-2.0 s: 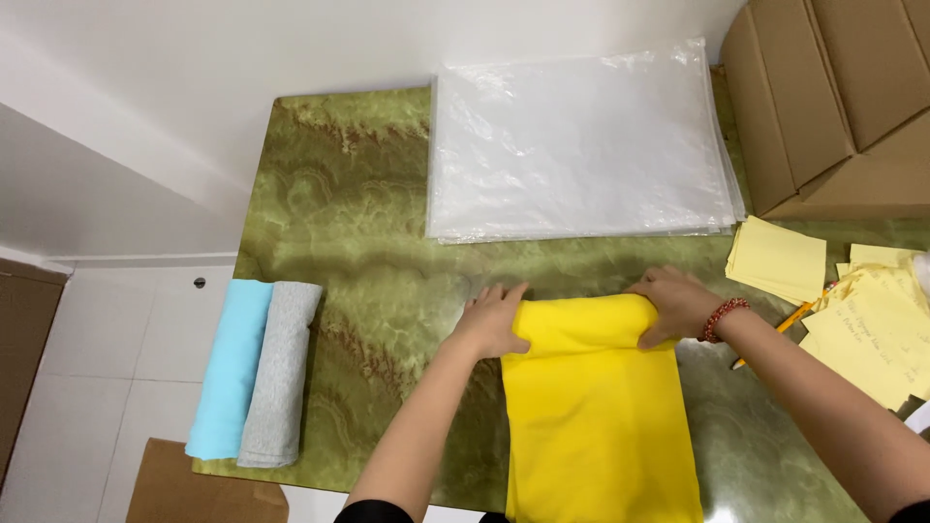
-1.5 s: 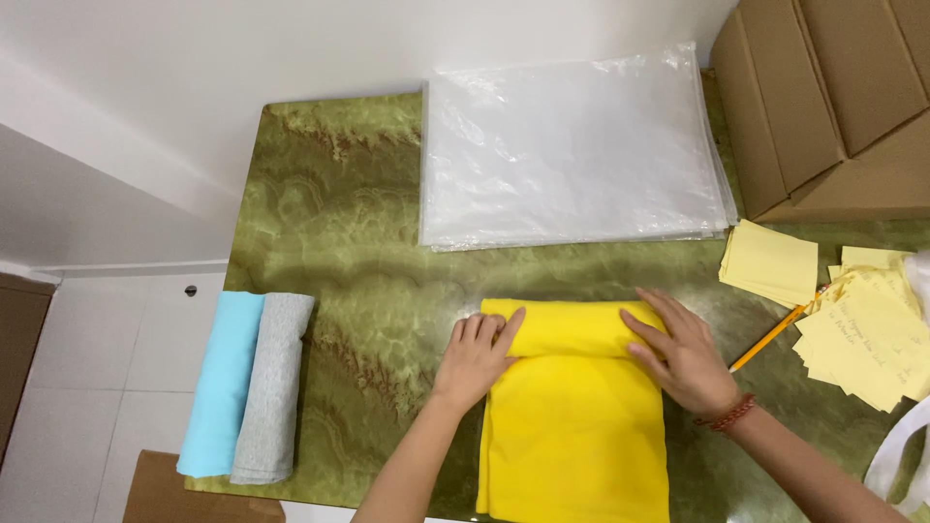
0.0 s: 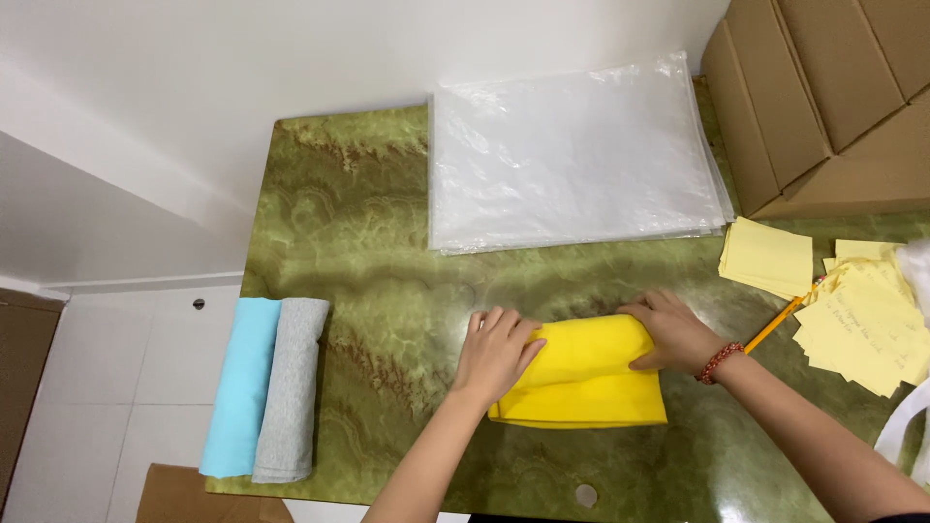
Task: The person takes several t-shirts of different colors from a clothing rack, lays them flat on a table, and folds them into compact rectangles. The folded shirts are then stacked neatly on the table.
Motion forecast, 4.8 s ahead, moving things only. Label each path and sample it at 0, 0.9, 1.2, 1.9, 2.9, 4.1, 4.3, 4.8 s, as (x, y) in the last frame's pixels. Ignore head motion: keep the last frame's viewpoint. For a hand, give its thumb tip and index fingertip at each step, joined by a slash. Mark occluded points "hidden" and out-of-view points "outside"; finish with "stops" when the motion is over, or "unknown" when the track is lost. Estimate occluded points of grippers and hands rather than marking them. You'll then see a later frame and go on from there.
yellow t-shirt: (581, 368) (581, 381) (499, 369) (356, 361) hidden hidden hidden hidden
left hand: (541, 340)/(535, 325) (541, 441)/(545, 379) (490, 440)/(447, 386) (383, 424)/(329, 400) outside unknown
right hand: (630, 368)/(617, 311) (627, 389)/(609, 328) (540, 351)/(508, 305) (433, 360)/(432, 302) outside unknown

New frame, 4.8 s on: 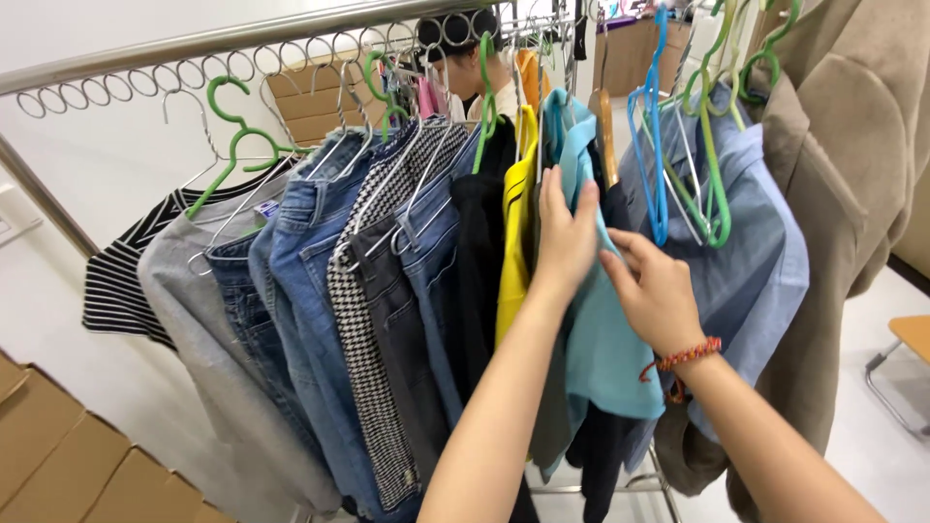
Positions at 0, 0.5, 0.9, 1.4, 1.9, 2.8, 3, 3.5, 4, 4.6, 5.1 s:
light blue polo shirt: (603, 298) (579, 291) (565, 310) (590, 315) (606, 326) (661, 380) (706, 436) (756, 507) (714, 387) (676, 448) (629, 476)
silver wire hanger: hidden (571, 74) (571, 74) (559, 169) (551, 137) (593, 178) (606, 176) (574, 185) (612, 199) hidden hidden
left hand: (591, 186)/(557, 170) (591, 214)/(579, 213) (581, 267)/(563, 243) (618, 279)/(580, 252) (598, 220)/(566, 164) (648, 277)/(642, 229) (662, 274)/(653, 220) (589, 268)/(583, 236) (740, 471)/(724, 404) (659, 427)/(678, 389) (647, 509)/(635, 473)
right hand: (605, 254)/(601, 232) (595, 259)/(597, 254) (581, 264)/(583, 265) (616, 291)/(610, 283) (623, 273)/(622, 268) (730, 263)/(732, 259) (799, 273)/(796, 269) (808, 314)/(802, 315) (778, 302)/(771, 302) (731, 381)/(712, 369) (669, 402)/(669, 420)

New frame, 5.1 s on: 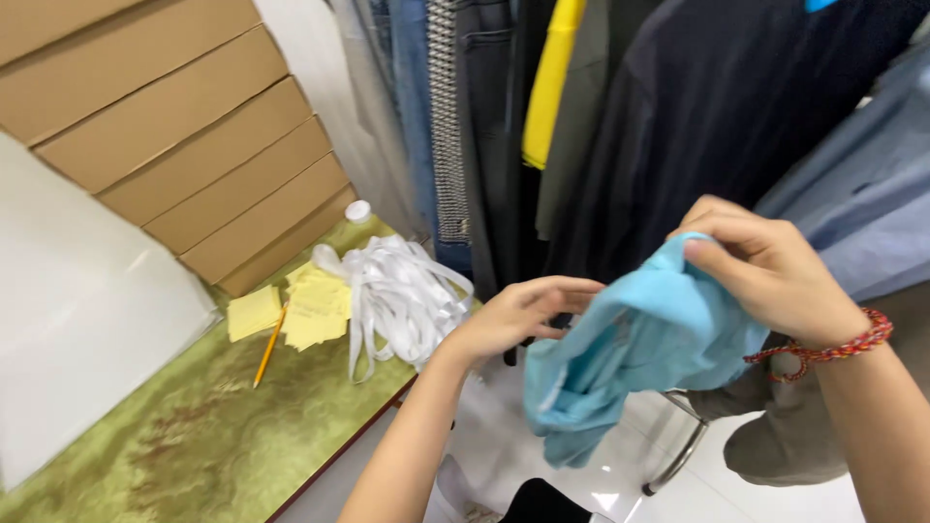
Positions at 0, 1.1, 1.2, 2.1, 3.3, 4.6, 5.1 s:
light blue polo shirt: (639, 341) (639, 391) (613, 360) (580, 356) (621, 324) (592, 349) (459, 374)
left hand: (563, 293)/(602, 290) (492, 420)/(463, 430) (477, 343)/(485, 333) (600, 337)/(598, 310) (536, 337)/(547, 319) (419, 392)/(422, 387) (342, 480)/(325, 512)
right hand: (684, 242)/(672, 263) (783, 260)/(768, 279) (724, 259)/(705, 258) (601, 350)/(588, 310) (643, 274)/(663, 273) (660, 270)/(688, 268) (518, 274)/(537, 268)

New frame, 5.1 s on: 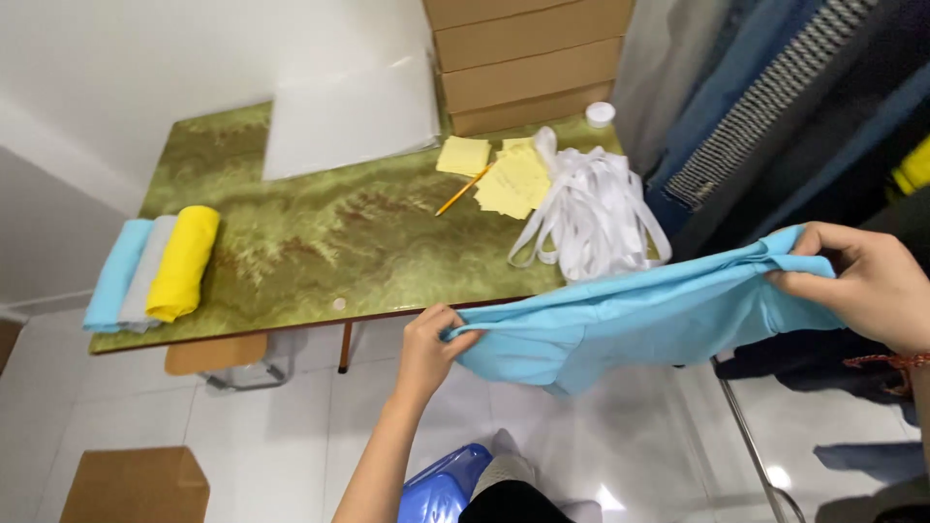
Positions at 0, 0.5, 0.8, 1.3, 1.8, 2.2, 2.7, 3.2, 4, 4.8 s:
light blue polo shirt: (632, 323) (413, 314) (318, 243) (291, 174) (340, 158) (359, 172) (345, 163) (331, 160) (354, 178) (360, 189)
left hand: (478, 329)/(456, 341) (272, 332)/(260, 353) (158, 284)/(155, 299) (159, 172)/(150, 182) (240, 161)/(238, 171) (260, 163)/(251, 172) (275, 182)/(262, 166) (313, 176)/(319, 141) (301, 205)/(308, 187) (322, 153)/(327, 148)
right hand: (766, 276)/(798, 284) (479, 239)/(493, 232) (357, 139)/(372, 127) (308, 52)/(317, 44) (356, 83)/(361, 71) (376, 117)/(377, 117) (283, 235)/(276, 189) (350, 138)/(352, 160) (380, 132)/(395, 133) (404, 153)/(404, 139)

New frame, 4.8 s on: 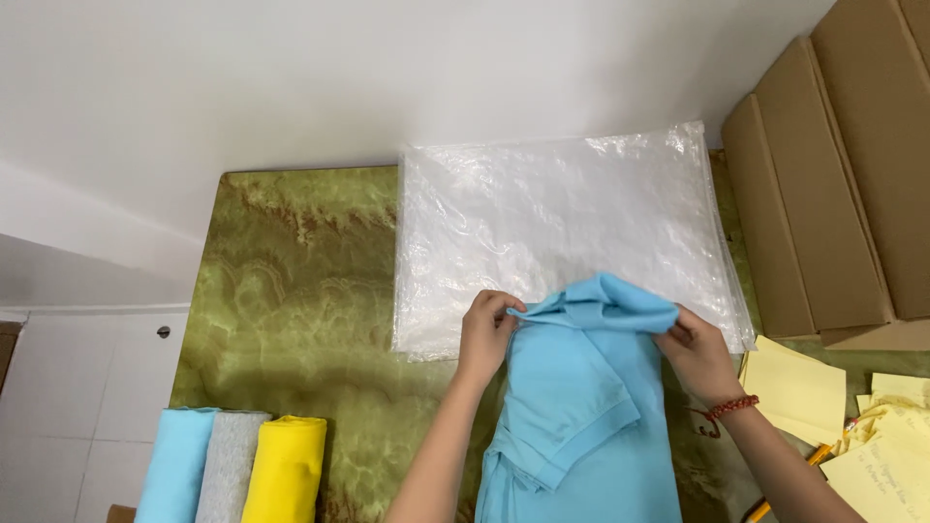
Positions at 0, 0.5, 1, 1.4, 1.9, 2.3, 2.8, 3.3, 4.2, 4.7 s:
light blue polo shirt: (584, 407) (579, 424) (583, 433) (582, 466) (581, 470) (575, 518) outside (575, 522) outside outside
left hand: (510, 315)/(522, 312) (535, 325)/(520, 330) (532, 359)/(541, 342) (521, 452)/(543, 423) (532, 415)/(532, 373) (512, 459)/(521, 451) (516, 485)/(522, 446) (508, 458)/(506, 416) (513, 497)/(505, 416) outside
right hand: (652, 330)/(652, 300) (597, 351)/(613, 305) (639, 362)/(638, 349) (652, 441)/(640, 423) (631, 420)/(615, 360) (653, 454)/(621, 429) (606, 477)/(604, 407) (612, 442)/(598, 399) (611, 489)/(593, 424) outside

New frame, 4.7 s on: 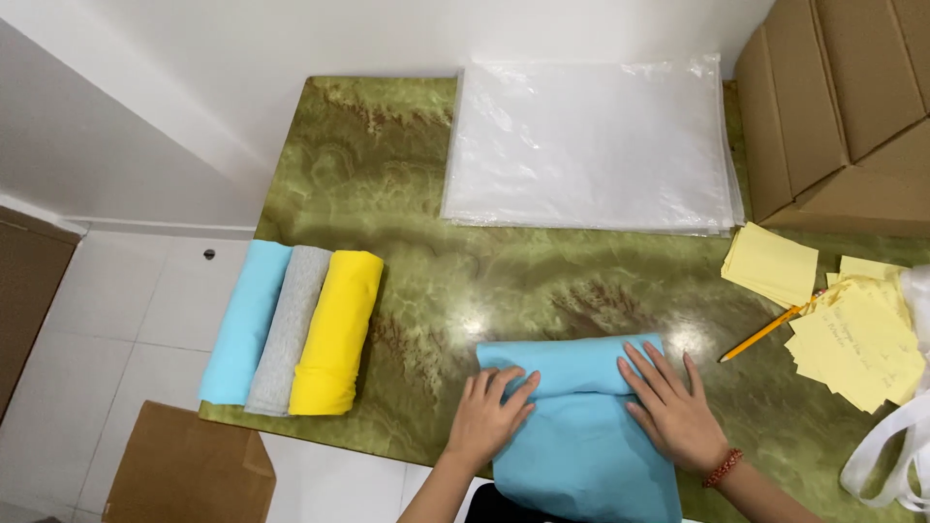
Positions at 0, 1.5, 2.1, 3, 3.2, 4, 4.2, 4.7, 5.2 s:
light blue polo shirt: (578, 414) (600, 395) (607, 399) (568, 432) (542, 431) (201, 334) (218, 314) (238, 309) (267, 273)
left hand: (532, 401)/(536, 378) (557, 385)/(532, 323) (569, 424)/(557, 384) (547, 452)/(509, 410) (527, 473)/(472, 417) (261, 386)/(224, 361) (267, 367)/(233, 350) (291, 368)/(241, 356) (491, 313)/(481, 259)
right hand: (626, 404)/(618, 361) (634, 371)/(621, 315) (642, 395)/(637, 339) (594, 428)/(561, 355) (585, 405)/(567, 338) (275, 268)/(309, 260) (286, 256)/(321, 235) (297, 248)/(318, 227) (576, 257)/(587, 237)

